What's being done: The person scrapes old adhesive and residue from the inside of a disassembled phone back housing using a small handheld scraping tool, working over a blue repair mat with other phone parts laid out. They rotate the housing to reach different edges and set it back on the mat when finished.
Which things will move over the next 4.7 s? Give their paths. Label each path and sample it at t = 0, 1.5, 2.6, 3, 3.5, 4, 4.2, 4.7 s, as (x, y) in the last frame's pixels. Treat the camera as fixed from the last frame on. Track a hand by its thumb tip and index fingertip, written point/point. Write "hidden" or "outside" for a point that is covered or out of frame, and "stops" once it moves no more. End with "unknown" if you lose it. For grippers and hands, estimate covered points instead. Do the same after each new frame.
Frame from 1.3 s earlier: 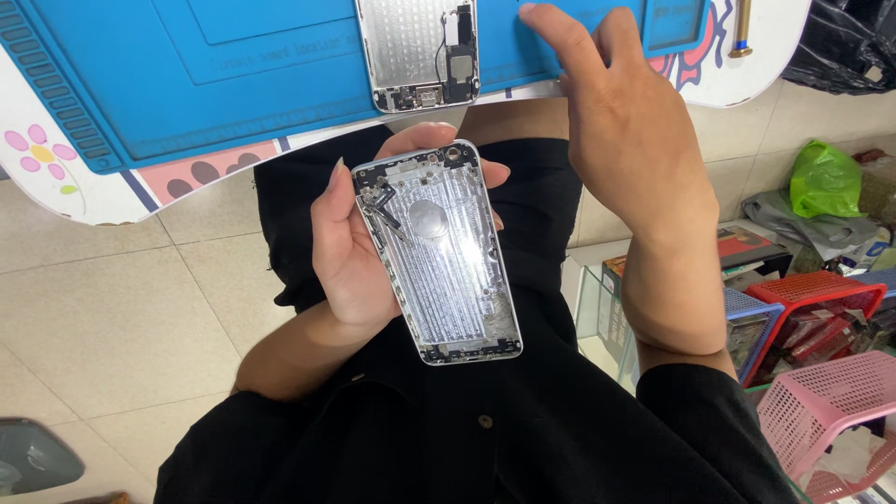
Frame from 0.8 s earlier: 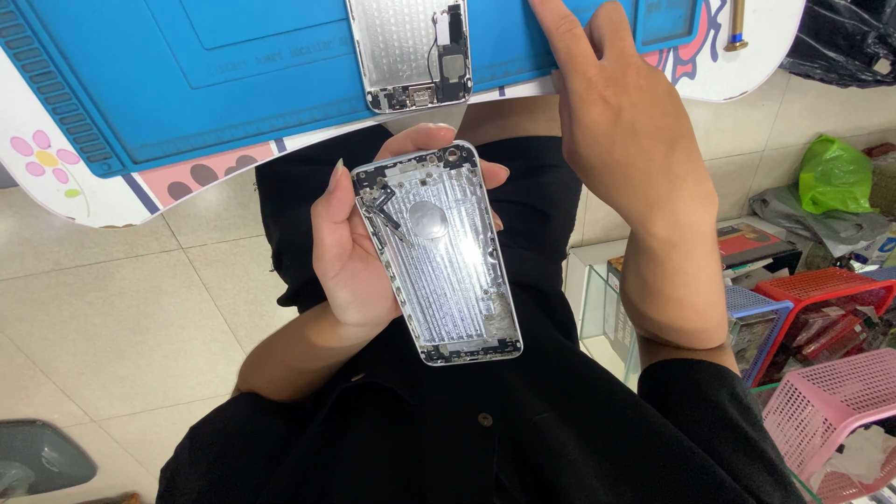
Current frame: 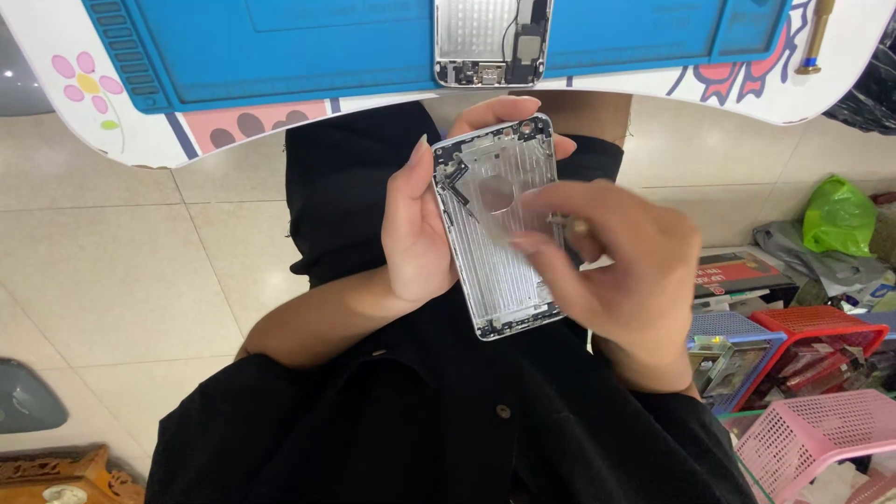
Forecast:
worn silver phone housing with ribbed interior: (504, 227) (520, 234) (493, 242) (509, 242) (523, 239) (411, 191) (389, 162) (302, 82)
small brass-handled tool: (567, 224) (501, 238) (481, 232) (496, 232) (538, 240) (501, 215) (496, 176) (521, 160)
tiny metal phone part: hidden hidden hidden hidden (496, 228) (443, 222) (444, 183) (474, 172)
black angled flex cable: (454, 179) hidden (679, 6) stops
left hand: (415, 133)/(521, 120) (442, 133)/(540, 129) (427, 142)/(526, 140) (446, 139)/(541, 143) (455, 132)/(555, 134) (323, 117)/(393, 84) (339, 163)/(357, 97) (293, 103)/(257, 37)
right hand: (526, 221)/(550, 191) (491, 245)/(496, 202) (459, 240)/(463, 206) (476, 239)/(485, 211) (513, 242)/(518, 223) (456, 219)/(462, 210) (446, 182)/(456, 173) (479, 171)/(488, 159)

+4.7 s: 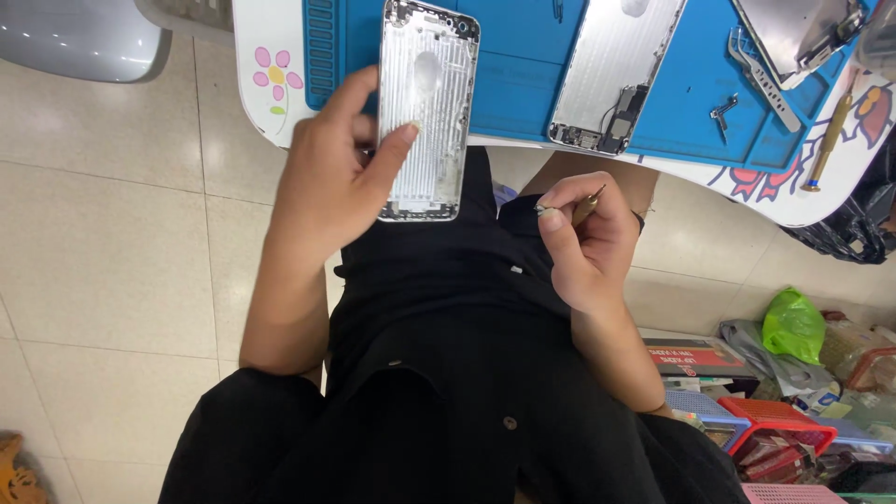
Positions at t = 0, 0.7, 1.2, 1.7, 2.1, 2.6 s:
worn silver phone housing with ribbed interior: (424, 112) (392, 75) (403, 74) stops
silver phone housing with black speaker: (616, 63) (616, 63) (616, 63) (635, 60) (633, 64) (665, 165)
small brass-handled tool: (585, 207) (643, 226) (655, 244) (660, 237) (658, 234) (743, 227)
tiny metal phone part: (542, 210) (601, 223) (613, 240) (622, 232) (621, 227) (702, 218)
left hand: (409, 127)/(393, 70) (340, 79)/(315, 62) (620, 149)/(630, 68) (610, 152)/(657, 42) (600, 156)/(658, 67) (569, 259)/(610, 218)
right hand: (547, 210)/(556, 202) (603, 227)/(612, 219) (620, 243)/(627, 235) (626, 235)/(631, 228) (625, 230)/(632, 225) (694, 219)/(703, 212)

